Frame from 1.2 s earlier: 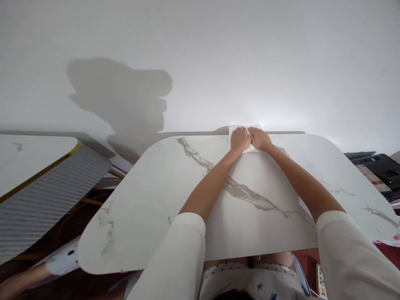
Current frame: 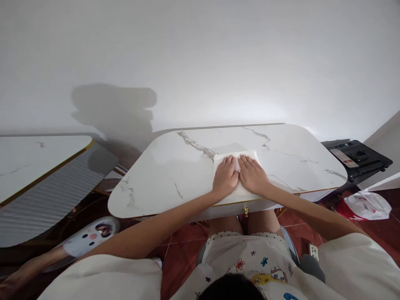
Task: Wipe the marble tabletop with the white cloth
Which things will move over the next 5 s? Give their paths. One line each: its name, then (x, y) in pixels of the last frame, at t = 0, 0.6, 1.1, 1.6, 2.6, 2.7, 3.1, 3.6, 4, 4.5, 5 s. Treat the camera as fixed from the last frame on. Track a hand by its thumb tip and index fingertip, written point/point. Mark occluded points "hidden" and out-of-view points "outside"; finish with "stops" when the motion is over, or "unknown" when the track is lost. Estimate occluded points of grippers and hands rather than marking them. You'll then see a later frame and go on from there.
white cloth: (238, 175) (260, 168) (253, 139) (255, 129) (273, 166) (280, 171) (293, 161) (271, 133) (276, 128) (289, 139) (303, 168)
left hand: (235, 170)/(236, 157) (260, 165)/(258, 152) (254, 136)/(253, 130) (256, 126)/(256, 123) (272, 163)/(273, 152) (278, 169)/(278, 157) (295, 158)/(292, 148) (272, 131)/(272, 126) (279, 125)/(277, 120) (293, 136)/(290, 129) (305, 164)/(300, 152)
right hand: (240, 170)/(238, 158) (265, 165)/(260, 153) (256, 137)/(253, 131) (259, 126)/(256, 122) (278, 164)/(272, 151) (283, 170)/(277, 156) (297, 158)/(290, 148) (274, 131)/(270, 126) (280, 126)/(276, 121) (294, 137)/(290, 130) (307, 164)/(300, 153)

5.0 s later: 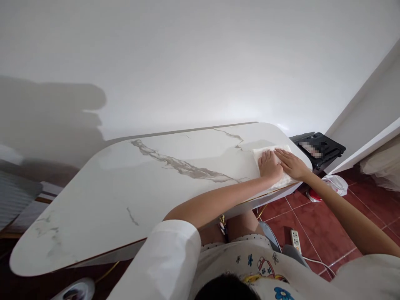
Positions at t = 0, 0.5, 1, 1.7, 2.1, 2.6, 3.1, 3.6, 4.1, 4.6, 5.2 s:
white cloth: (276, 167) (289, 154) (270, 130) (238, 130) (182, 138) (113, 154) (68, 206) (115, 208) (135, 159) (157, 140) (162, 163)
left hand: (277, 163)/(272, 151) (290, 150)/(286, 142) (272, 127)/(270, 123) (235, 128)/(237, 124) (177, 134)/(181, 127) (104, 149)/(114, 140) (54, 207)/(76, 181) (110, 204)/(115, 186) (129, 153)/(135, 144) (153, 136)/(158, 130) (156, 156)/(164, 147)
right hand: (279, 162)/(273, 151) (291, 151)/(285, 142) (273, 129)/(270, 123) (238, 129)/(238, 124) (180, 137)/(181, 130) (105, 153)/(114, 143) (48, 213)/(66, 188) (107, 214)/(113, 191) (130, 159)/(134, 148) (153, 139)/(157, 131) (158, 162)/(163, 150)

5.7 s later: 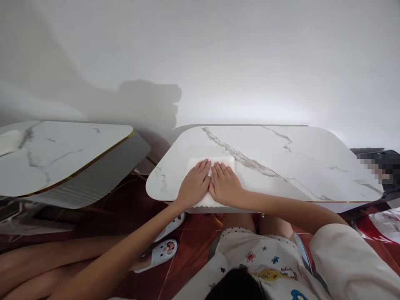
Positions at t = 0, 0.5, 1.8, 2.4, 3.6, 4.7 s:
white cloth: (210, 180) (241, 166) (250, 138) (241, 175) (255, 134) (275, 171)
left hand: (208, 175)/(213, 161) (239, 160)/(240, 150) (248, 134)/(251, 129) (238, 172)/(242, 159) (255, 129)/(258, 127) (274, 166)/(275, 154)
right hand: (209, 183)/(212, 167) (241, 165)/(240, 152) (251, 136)/(252, 129) (244, 174)/(243, 160) (257, 132)/(255, 125) (278, 168)/(276, 155)

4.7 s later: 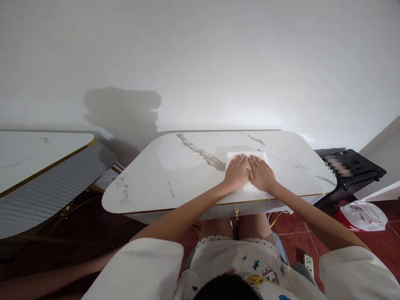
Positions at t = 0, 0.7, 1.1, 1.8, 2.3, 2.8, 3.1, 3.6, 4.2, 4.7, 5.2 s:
white cloth: (248, 173) (267, 165) (253, 143) (266, 142) (273, 171) (295, 177) (287, 157) (272, 138) (286, 138) (309, 160) (279, 186)
left hand: (246, 168)/(247, 157) (269, 162)/(267, 151) (254, 140)/(253, 135) (267, 139)/(265, 133) (274, 169)/(272, 157) (298, 172)/(292, 160) (289, 152)/(285, 144) (276, 135)/(272, 129) (290, 136)/(286, 131) (311, 158)/(307, 150) (278, 184)/(279, 171)
right hand: (250, 170)/(248, 158) (270, 163)/(265, 152) (257, 141)/(253, 135) (269, 139)/(266, 134) (277, 169)/(273, 158) (299, 171)/(292, 161) (290, 154)/(285, 146) (277, 135)/(271, 131) (290, 135)/(284, 132) (312, 157)/(304, 150) (280, 182)/(276, 174)

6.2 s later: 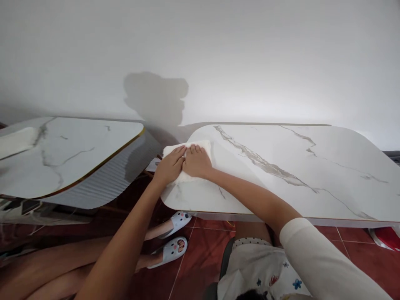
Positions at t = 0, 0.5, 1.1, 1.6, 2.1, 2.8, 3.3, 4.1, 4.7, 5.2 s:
white cloth: (186, 161) (208, 132) (222, 139) (202, 177) (230, 168) (230, 130) (245, 136) (233, 191) (246, 151) (252, 128)
left hand: (184, 157)/(190, 148) (205, 128)/(209, 123) (219, 136)/(224, 130) (199, 174)/(207, 160) (228, 165)/(230, 153) (229, 127)/(230, 122) (244, 132)/(246, 126) (231, 188)/(230, 172) (246, 147)/(246, 139) (251, 126)/(252, 122)
right hand: (184, 159)/(189, 147) (206, 129)/(208, 122) (220, 138)/(224, 129) (202, 176)/(206, 160) (231, 169)/(230, 155) (231, 128)/(230, 122) (246, 134)/(247, 127) (235, 194)/(232, 174) (249, 149)/(245, 140) (254, 127)/(251, 121)

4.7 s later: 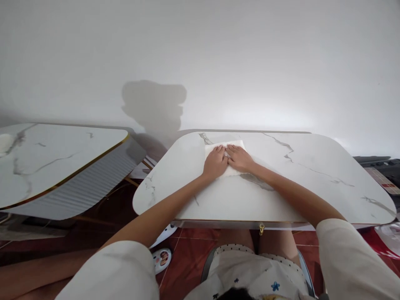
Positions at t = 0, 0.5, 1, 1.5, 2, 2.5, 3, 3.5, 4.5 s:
white cloth: (226, 158) (234, 136) (246, 145) (232, 176) (257, 193) (252, 151) (253, 136) (269, 146) (285, 182)
left hand: (224, 155)/(226, 147) (233, 134)/(235, 130) (244, 142)/(247, 136) (230, 173)/(235, 161) (253, 192)/(257, 174) (250, 147)/(248, 139) (252, 132)/(252, 128) (266, 144)/(266, 136) (287, 180)/(280, 164)
right hand: (228, 157)/(224, 148) (236, 136)/(234, 129) (246, 144)/(248, 136) (233, 177)/(234, 163) (260, 194)/(257, 175) (254, 149)/(252, 140) (255, 134)/(254, 128) (270, 145)/(271, 137) (288, 181)/(283, 166)

